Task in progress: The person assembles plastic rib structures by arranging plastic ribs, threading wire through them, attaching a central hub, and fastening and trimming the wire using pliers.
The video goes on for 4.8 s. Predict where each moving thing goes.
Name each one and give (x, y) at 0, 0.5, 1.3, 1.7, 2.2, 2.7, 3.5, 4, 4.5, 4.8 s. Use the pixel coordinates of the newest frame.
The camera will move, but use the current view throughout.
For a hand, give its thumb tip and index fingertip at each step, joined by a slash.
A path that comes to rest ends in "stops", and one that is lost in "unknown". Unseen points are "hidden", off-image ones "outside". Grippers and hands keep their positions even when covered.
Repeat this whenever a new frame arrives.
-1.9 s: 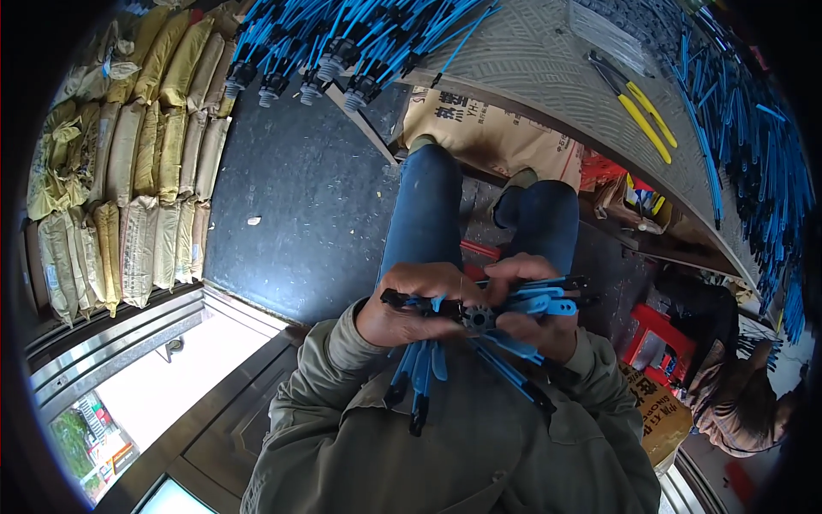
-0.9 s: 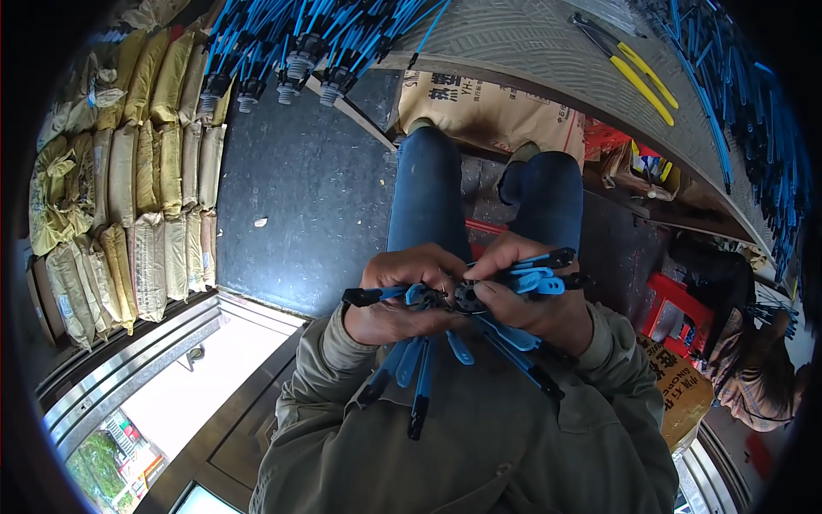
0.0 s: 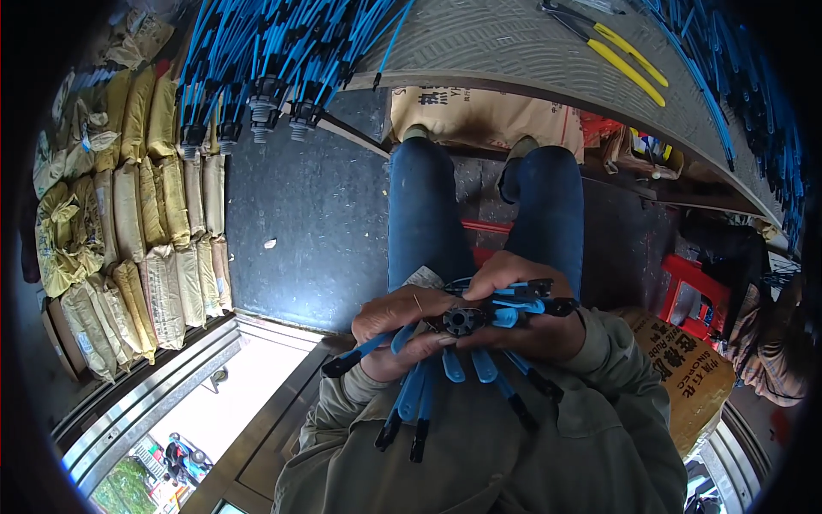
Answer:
blue plastic rib assembly with black hub: (461, 324) (471, 343) (464, 367) (467, 359) (460, 325) (435, 283) (478, 287) (467, 294) (420, 323) (424, 327)
left hand: (452, 341)/(450, 301) (452, 357)/(449, 312) (447, 363)/(449, 342) (448, 351)/(444, 341) (442, 317)/(446, 300) (424, 311)/(400, 261) (454, 306)/(461, 268) (460, 323)/(460, 276) (432, 369)/(433, 311) (457, 362)/(441, 305)
right hand: (469, 347)/(471, 298) (482, 366)/(479, 322) (476, 388)/(469, 357) (479, 378)/(477, 342) (472, 359)/(460, 314) (431, 308)/(450, 277) (490, 313)/(483, 275) (471, 321)/(478, 279) (462, 345)/(455, 326) (451, 339)/(452, 329)

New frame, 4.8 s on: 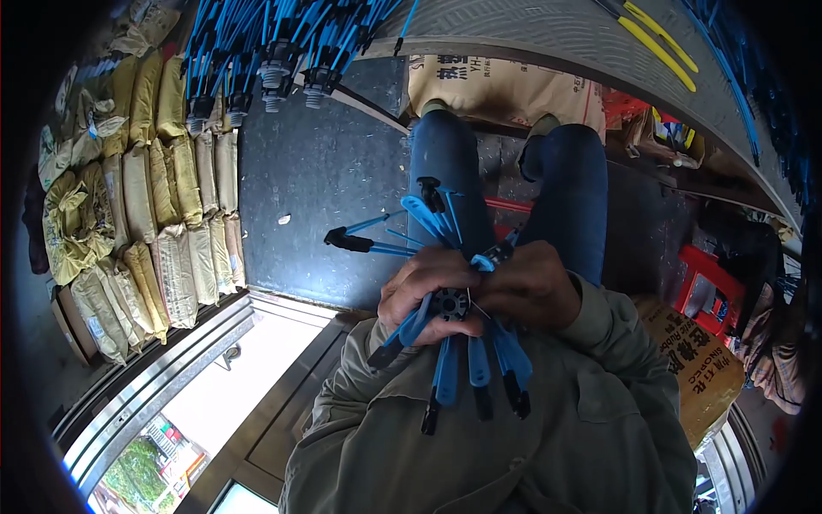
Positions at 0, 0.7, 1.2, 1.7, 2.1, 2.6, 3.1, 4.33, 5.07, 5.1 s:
blue plastic rib assembly with black hub: (451, 301) (448, 249) (473, 254) (447, 263) (463, 274) (451, 275) (449, 284) (458, 290) (460, 272) (459, 270)
yellow-handled pliers: (647, 32) (647, 32) (629, 37) (565, 211) (562, 219) (540, 250) (537, 260) (548, 304) (540, 268) (539, 262)
left hand: (486, 337)/(469, 277) (483, 258)/(467, 234) (501, 287)/(497, 260) (488, 284)/(485, 243) (497, 300)/(489, 250) (497, 299)/(483, 247) (491, 313)/(480, 256) (485, 331)/(507, 277) (497, 315)/(498, 251) (500, 313)/(498, 249)
right hand: (478, 313)/(479, 303) (491, 258)/(490, 244) (637, 48)/(656, 51) (586, 219)/(578, 193) (567, 216)/(554, 202) (544, 246)/(535, 225) (541, 254)/(536, 237) (592, 335)/(546, 295) (577, 298)/(563, 254) (573, 289)/(560, 246)

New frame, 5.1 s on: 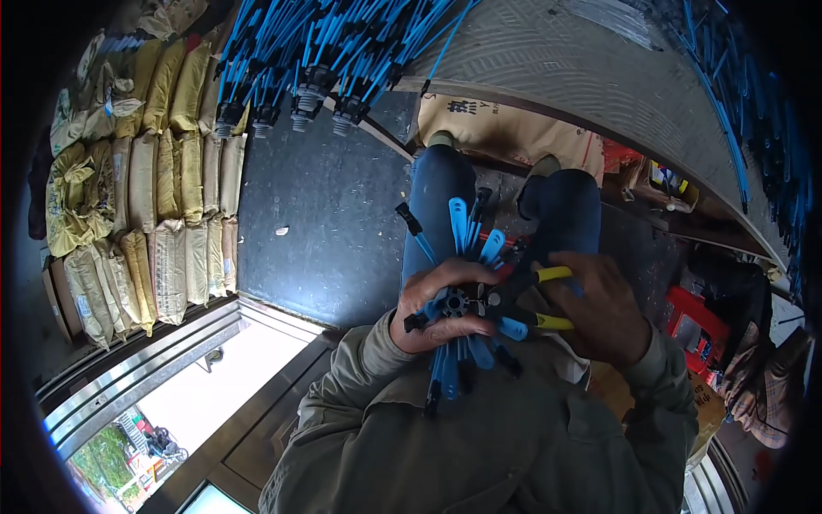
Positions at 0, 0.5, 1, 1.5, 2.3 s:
blue plastic rib assembly with black hub: (455, 301) (449, 303) (457, 312) (446, 289) outside
yellow-handled pliers: (528, 299) (515, 296) (549, 317) (533, 303) (679, 68)
left hand: (488, 343)/(492, 285) (491, 335)/(481, 282) (479, 351)/(485, 301) (470, 340)/(473, 290) unknown
right hand: (558, 326)/(549, 286) (522, 311)/(525, 287) (567, 339)/(575, 318) (554, 335)/(563, 305) (675, 100)/(700, 85)

